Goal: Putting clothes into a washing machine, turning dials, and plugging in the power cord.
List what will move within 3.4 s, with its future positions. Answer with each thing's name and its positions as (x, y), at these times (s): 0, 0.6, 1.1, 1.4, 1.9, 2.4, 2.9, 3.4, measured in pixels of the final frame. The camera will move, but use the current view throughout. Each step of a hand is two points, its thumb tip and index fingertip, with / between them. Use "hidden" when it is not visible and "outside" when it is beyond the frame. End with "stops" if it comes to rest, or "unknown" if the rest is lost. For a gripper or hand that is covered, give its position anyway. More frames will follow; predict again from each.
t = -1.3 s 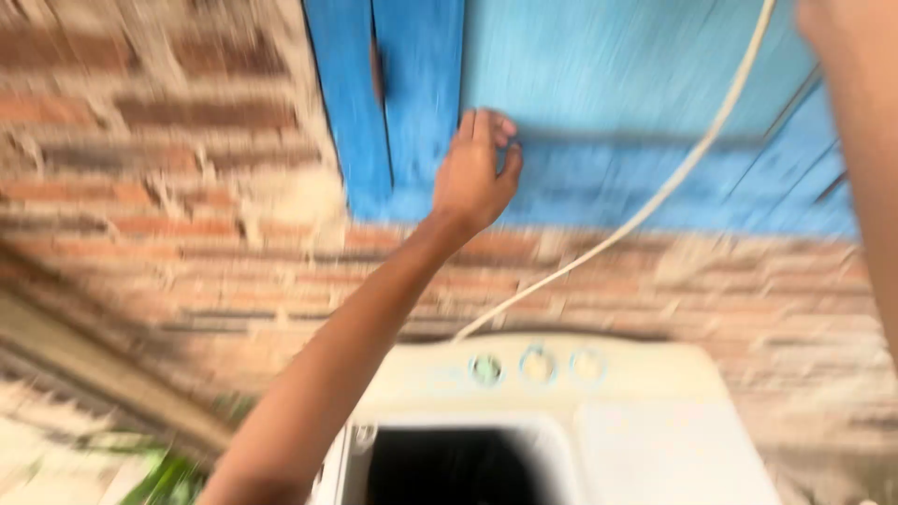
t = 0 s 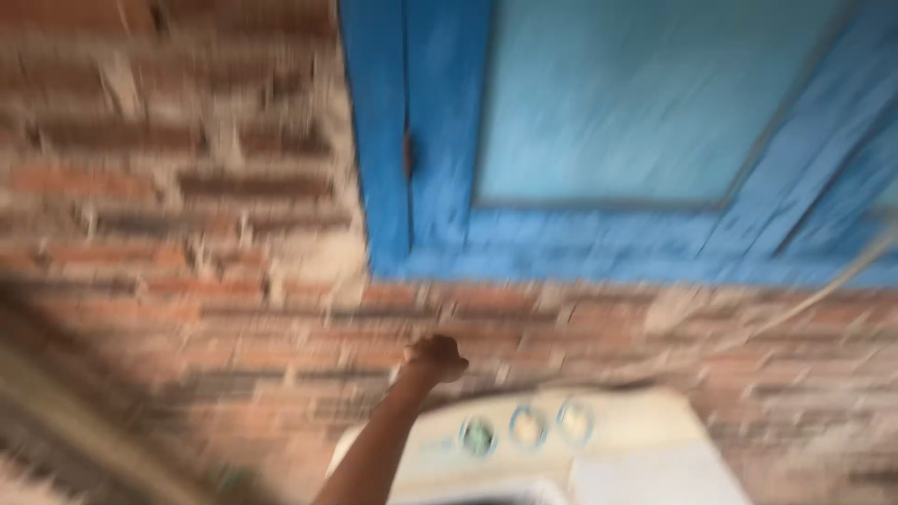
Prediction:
white power cord with plug: (835, 283) (764, 90) outside outside outside outside outside outside
left hand: (463, 356)/(451, 339) outside outside outside outside outside outside outside

